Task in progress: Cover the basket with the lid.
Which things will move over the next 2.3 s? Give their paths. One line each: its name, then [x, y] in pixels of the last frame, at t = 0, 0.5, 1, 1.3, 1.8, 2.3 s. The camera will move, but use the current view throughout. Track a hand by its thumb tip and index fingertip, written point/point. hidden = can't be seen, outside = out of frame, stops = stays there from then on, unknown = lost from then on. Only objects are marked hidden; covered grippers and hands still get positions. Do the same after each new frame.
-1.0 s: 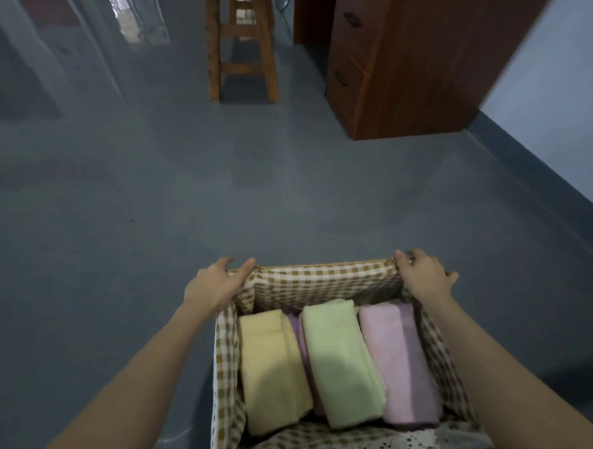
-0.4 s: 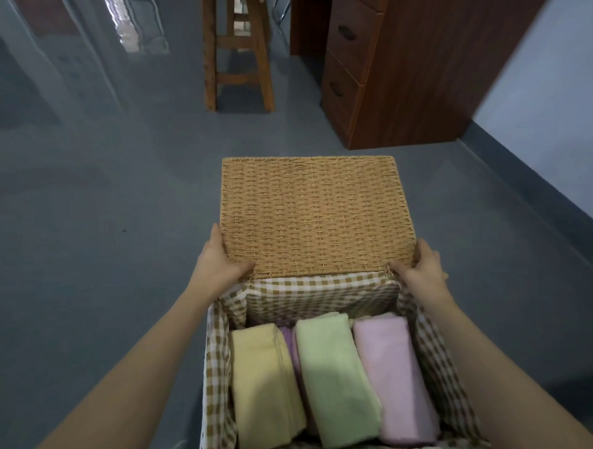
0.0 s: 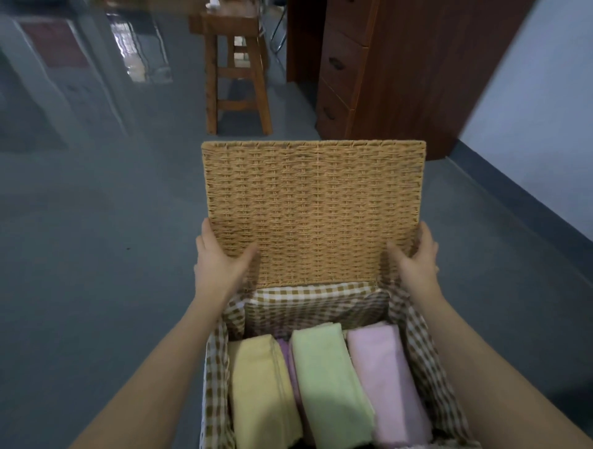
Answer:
woven wicker basket lid: [314, 212] [338, 267] [326, 376] [324, 377] [346, 307] [363, 273]
left hand: [260, 241]/[216, 217] [237, 255]/[165, 225] [223, 424]/[213, 389] [257, 432]/[213, 387] [290, 330]/[257, 296] [302, 278]/[286, 271]
right hand: [388, 239]/[418, 220] [464, 233]/[513, 204] [475, 368]/[495, 356] [423, 405]/[450, 376] [426, 349]/[454, 327] [441, 309]/[462, 298]

